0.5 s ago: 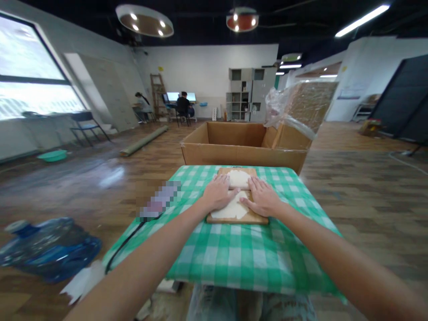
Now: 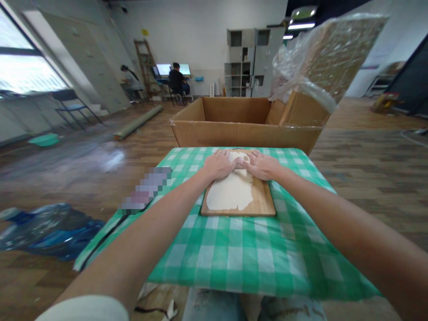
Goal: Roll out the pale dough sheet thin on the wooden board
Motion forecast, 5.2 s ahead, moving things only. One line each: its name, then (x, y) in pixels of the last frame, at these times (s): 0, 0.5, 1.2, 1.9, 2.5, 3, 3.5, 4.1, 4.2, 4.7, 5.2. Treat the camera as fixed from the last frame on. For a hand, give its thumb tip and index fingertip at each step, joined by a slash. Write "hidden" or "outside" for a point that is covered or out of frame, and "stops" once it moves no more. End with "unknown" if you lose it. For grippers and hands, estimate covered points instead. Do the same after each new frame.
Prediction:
right hand: (240, 162)/(245, 155) (238, 151)/(241, 150) (240, 175)/(248, 157) (239, 157)/(245, 148) (239, 155)/(243, 148) (239, 170)/(245, 154) (238, 162)/(243, 152) (239, 154)/(244, 152) (239, 156)/(244, 151) stops

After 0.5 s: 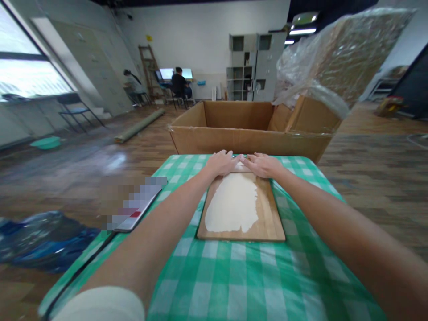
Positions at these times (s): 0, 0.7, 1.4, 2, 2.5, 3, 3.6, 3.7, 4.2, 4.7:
wooden rolling pin: (239, 169) (246, 183) (243, 171) (241, 169) (245, 178) (245, 170) stops
left hand: (238, 163)/(240, 159) (243, 179)/(237, 171) (242, 165)/(237, 160) (240, 164)/(238, 160) (243, 171)/(235, 167) (242, 167)/(238, 166) (242, 166)/(239, 164) (241, 166)/(239, 165) (241, 170)/(238, 168) unknown
right hand: (242, 162)/(245, 159) (245, 193)/(254, 169) (244, 169)/(250, 158) (243, 166)/(247, 158) (244, 186)/(250, 165) (242, 174)/(247, 162) (243, 166)/(248, 161) (243, 168)/(248, 161) (243, 174)/(250, 162) (242, 171)/(250, 165)

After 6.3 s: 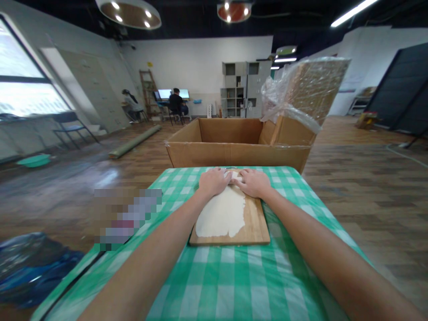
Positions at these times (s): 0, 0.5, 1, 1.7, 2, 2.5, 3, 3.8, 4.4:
wooden rolling pin: (233, 180) (234, 180) (232, 181) (229, 201) (230, 196) (230, 174) (229, 171) (224, 175) (233, 164)
left hand: (230, 173)/(226, 175) (230, 173)/(224, 175) (229, 176)/(226, 177) (225, 208)/(223, 192) (227, 198)/(222, 185) (225, 165)/(228, 160) (227, 165)/(230, 162) (206, 188)/(205, 172) (206, 211)/(201, 179)
right hand: (233, 180)/(241, 177) (232, 180)/(240, 177) (233, 179)/(237, 173) (242, 221)/(241, 192) (235, 210)/(240, 186) (233, 169)/(231, 165) (231, 162)/(241, 170) (236, 180)/(240, 176) (243, 175)/(247, 177)

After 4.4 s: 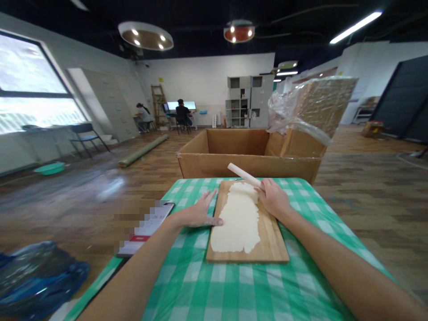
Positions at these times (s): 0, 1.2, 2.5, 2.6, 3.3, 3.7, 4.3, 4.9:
wooden rolling pin: (247, 177) (269, 179) (244, 195) (247, 191) (244, 180) (242, 179) (243, 180) (245, 184)
left hand: (224, 224)/(216, 190) (232, 214)/(224, 216) (237, 196)/(231, 184) unknown
right hand: (257, 187)/(261, 189) (264, 186)/(262, 191) (255, 194)/(256, 187) (258, 191)/(261, 183) (251, 174)/(257, 182) (252, 174)/(257, 178) (254, 175)/(257, 179) (256, 183)/(256, 180)

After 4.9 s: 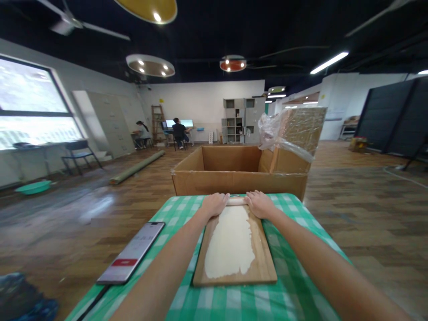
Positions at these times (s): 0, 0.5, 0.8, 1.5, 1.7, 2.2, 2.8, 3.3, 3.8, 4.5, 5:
wooden rolling pin: (236, 202) (239, 208) (237, 201) (237, 204) (238, 209) (236, 213) (237, 201) (240, 213) (239, 214) (235, 202) (238, 218)
left hand: (227, 200)/(226, 200) (229, 210)/(225, 205) (226, 200)/(228, 197) (227, 205)/(226, 202) (227, 213)/(225, 209) (226, 209)/(225, 208) (228, 198)/(230, 194) (231, 211)/(227, 203) (231, 216)/(227, 207) (229, 200)/(228, 199) (233, 219)/(225, 208)
right hand: (246, 200)/(246, 197) (248, 216)/(250, 201) (245, 199)/(246, 197) (246, 208)/(249, 199) (249, 219)/(251, 206) (246, 213)/(252, 214) unknown

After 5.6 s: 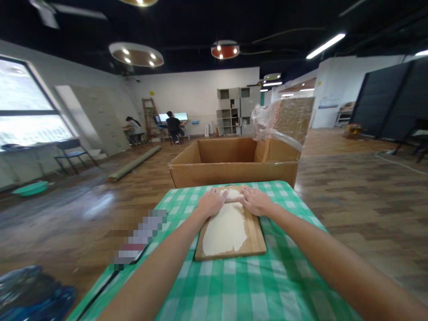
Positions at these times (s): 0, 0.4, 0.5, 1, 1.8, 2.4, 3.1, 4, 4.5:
wooden rolling pin: (232, 199) (231, 191) (231, 190) (231, 196) (231, 206) (229, 191) (232, 202) (230, 194) (229, 196)
left hand: (225, 197)/(225, 195) (223, 188)/(226, 183) (223, 187)/(226, 183) (223, 194)/(224, 192) (228, 208)/(221, 198) (223, 187)/(226, 182) (226, 202)/(223, 198) (223, 190)/(226, 184) (225, 194)/(225, 193)
right hand: (239, 198)/(241, 193) (234, 182)/(240, 186) (234, 181)/(241, 186) (236, 193)/(241, 186) (239, 217)/(243, 198) (233, 184)/(239, 184) (238, 208)/(242, 193) (233, 187)/(238, 188) (234, 191)/(238, 191)

